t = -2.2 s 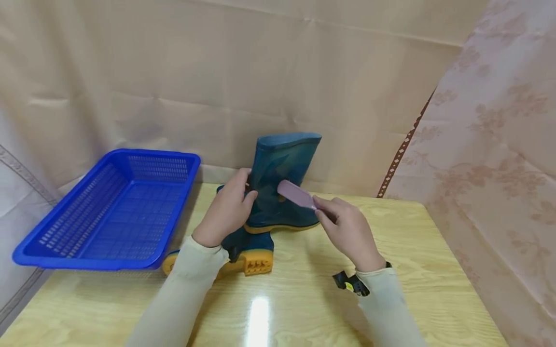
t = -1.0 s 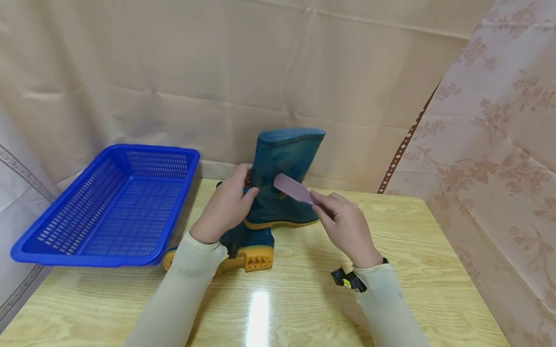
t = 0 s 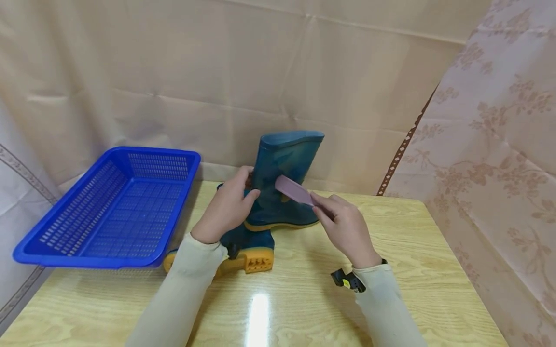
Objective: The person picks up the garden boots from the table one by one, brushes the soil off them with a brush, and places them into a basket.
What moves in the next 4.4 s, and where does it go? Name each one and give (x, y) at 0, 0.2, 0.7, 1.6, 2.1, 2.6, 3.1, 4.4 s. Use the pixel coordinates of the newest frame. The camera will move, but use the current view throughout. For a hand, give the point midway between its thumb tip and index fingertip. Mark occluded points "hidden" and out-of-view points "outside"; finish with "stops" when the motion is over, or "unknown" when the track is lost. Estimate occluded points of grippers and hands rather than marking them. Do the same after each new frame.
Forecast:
pink cleaning brush: (300, 194) (300, 195) (300, 195) (324, 210) (338, 198) (299, 193) (312, 201) (322, 187)
right hand: (312, 202) (313, 203) (313, 203) (335, 217) (345, 204) (315, 203) (326, 213) (329, 204)

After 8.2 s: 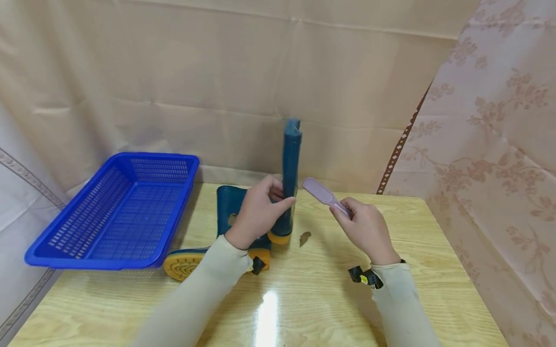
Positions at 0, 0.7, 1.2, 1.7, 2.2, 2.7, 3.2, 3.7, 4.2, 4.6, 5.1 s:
teal rubber boot with yellow sole: (289, 185) (305, 205) (302, 206) (322, 194) (292, 192) (291, 194) (295, 195) (291, 194) (287, 194) stops
pink cleaning brush: (326, 197) (344, 208) (333, 197) (360, 211) (350, 192) (355, 181) (338, 181) (316, 183) (309, 188) (305, 190) (298, 194)
left hand: (291, 196) (286, 194) (287, 175) (297, 165) (280, 171) (281, 186) (279, 183) (271, 184) (271, 185) stops
right hand: (334, 210) (339, 210) (341, 210) (350, 210) (357, 207) (360, 198) (347, 197) (324, 196) (319, 200) (317, 200) (310, 204)

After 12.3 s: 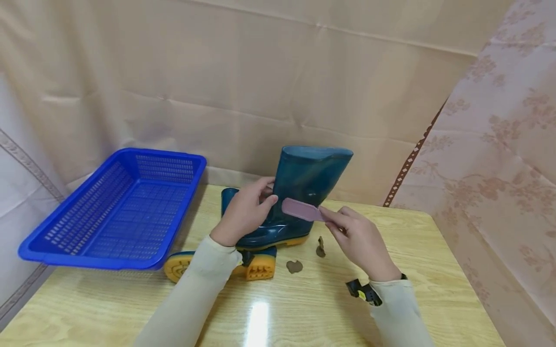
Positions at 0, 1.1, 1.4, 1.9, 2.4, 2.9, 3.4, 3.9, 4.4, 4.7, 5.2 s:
pink cleaning brush: (308, 212) (310, 221) (304, 209) (308, 224) (311, 206) (306, 213) (308, 224) (305, 215) (308, 219) (310, 226) (306, 209)
left hand: (279, 189) (280, 191) (279, 190) (278, 190) (281, 195) (280, 194) (280, 193) (276, 201) (280, 200) stops
right hand: (324, 218) (324, 225) (321, 216) (322, 228) (325, 214) (322, 219) (321, 228) (319, 222) (322, 225) (325, 233) (323, 222)

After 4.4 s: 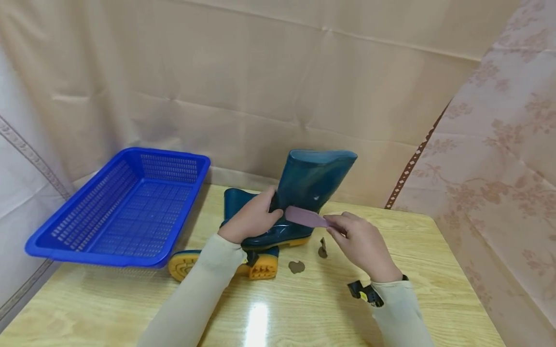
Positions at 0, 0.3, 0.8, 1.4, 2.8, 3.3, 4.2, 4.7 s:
teal rubber boot with yellow sole: (301, 201) (296, 199) (299, 199) (297, 199) (298, 198) (297, 196) (302, 184) (270, 163)
pink cleaning brush: (311, 219) (314, 226) (310, 210) (317, 228) (345, 188) (357, 197) (355, 210) (355, 211)
left hand: (284, 200) (281, 196) (282, 197) (281, 197) (281, 196) (281, 195) (286, 181) (254, 157)
right hand: (325, 226) (328, 233) (327, 222) (331, 236) (351, 214) (367, 217) (364, 229) (364, 225)

